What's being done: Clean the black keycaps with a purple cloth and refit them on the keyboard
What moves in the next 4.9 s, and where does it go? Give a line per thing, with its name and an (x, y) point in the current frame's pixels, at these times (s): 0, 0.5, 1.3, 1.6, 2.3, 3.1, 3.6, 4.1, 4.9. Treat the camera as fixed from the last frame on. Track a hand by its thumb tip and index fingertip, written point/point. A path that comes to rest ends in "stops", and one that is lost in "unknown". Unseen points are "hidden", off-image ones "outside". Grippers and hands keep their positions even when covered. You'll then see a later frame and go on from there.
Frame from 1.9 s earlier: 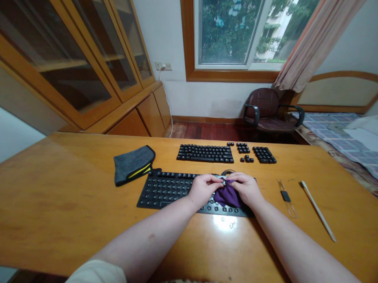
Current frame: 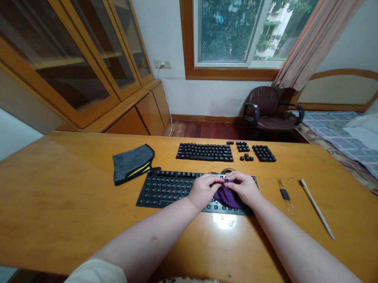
black keycap: (223, 182) (225, 180) (218, 175) (216, 169) (208, 171) (205, 175) hidden hidden (206, 175)
left hand: (220, 184)/(225, 182) (224, 186)/(226, 179) (220, 178)/(223, 170) (215, 168)/(221, 166) (208, 171)/(210, 171) (207, 179)/(209, 174) (208, 173)/(208, 172) (208, 174)/(209, 175) (222, 144)/(223, 144)

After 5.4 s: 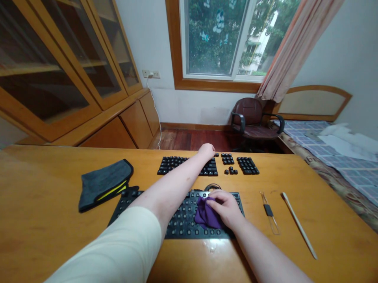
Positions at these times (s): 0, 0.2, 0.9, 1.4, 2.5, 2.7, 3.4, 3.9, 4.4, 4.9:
black keycap: (214, 154) (214, 154) (204, 170) (200, 197) (203, 200) stops
left hand: (215, 154)/(216, 153) (216, 156)/(215, 154) (203, 173)/(204, 169) (201, 202)/(200, 195) (204, 205)/(202, 201) (202, 205)/(203, 204) (205, 207)/(203, 198) (203, 204)/(204, 196) (201, 202)/(203, 199) (202, 203)/(203, 199)
right hand: (207, 201)/(206, 203) (207, 201)/(207, 203) (207, 204)/(206, 201) (211, 198)/(212, 197) (207, 203)/(206, 202) (204, 209)/(203, 202) (209, 200)/(207, 199) (208, 200)/(207, 198) (205, 205)/(203, 198) (207, 202)/(208, 200)

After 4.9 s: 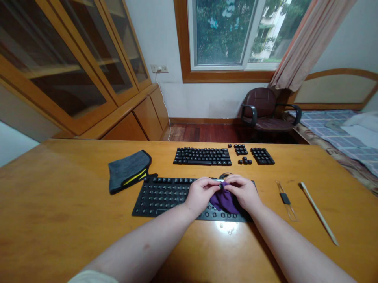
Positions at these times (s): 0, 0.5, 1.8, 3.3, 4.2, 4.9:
black keycap: (222, 186) (222, 187) hidden (220, 184) (208, 176) hidden
left hand: (219, 188)/(220, 185) (219, 188)/(220, 185) (219, 190)/(222, 189) (217, 185)/(222, 181) (207, 174)/(210, 174) (210, 180)/(212, 177)

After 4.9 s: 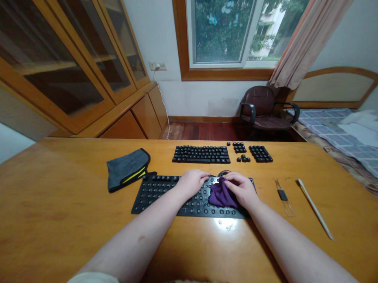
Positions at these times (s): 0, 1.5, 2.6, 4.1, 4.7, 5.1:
black keycap: (228, 143) (228, 143) (229, 143) (219, 180) (218, 179) (221, 182)
left hand: (208, 178)/(211, 175) (209, 178)/(210, 173) (230, 142)/(229, 140) (219, 185)/(219, 178) (218, 184)/(220, 179) (219, 186)/(220, 183)

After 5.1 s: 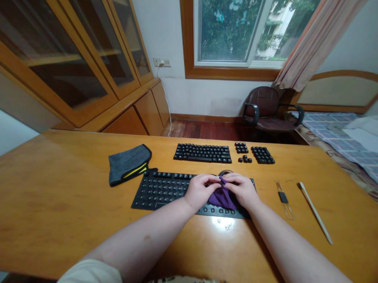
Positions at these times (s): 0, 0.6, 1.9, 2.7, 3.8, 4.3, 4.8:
left hand: (220, 185)/(220, 182) (220, 186)/(219, 184) (217, 182)/(217, 174) (220, 185)/(221, 180) (220, 184)/(220, 180) (220, 186)/(222, 183) (220, 187)/(222, 184)

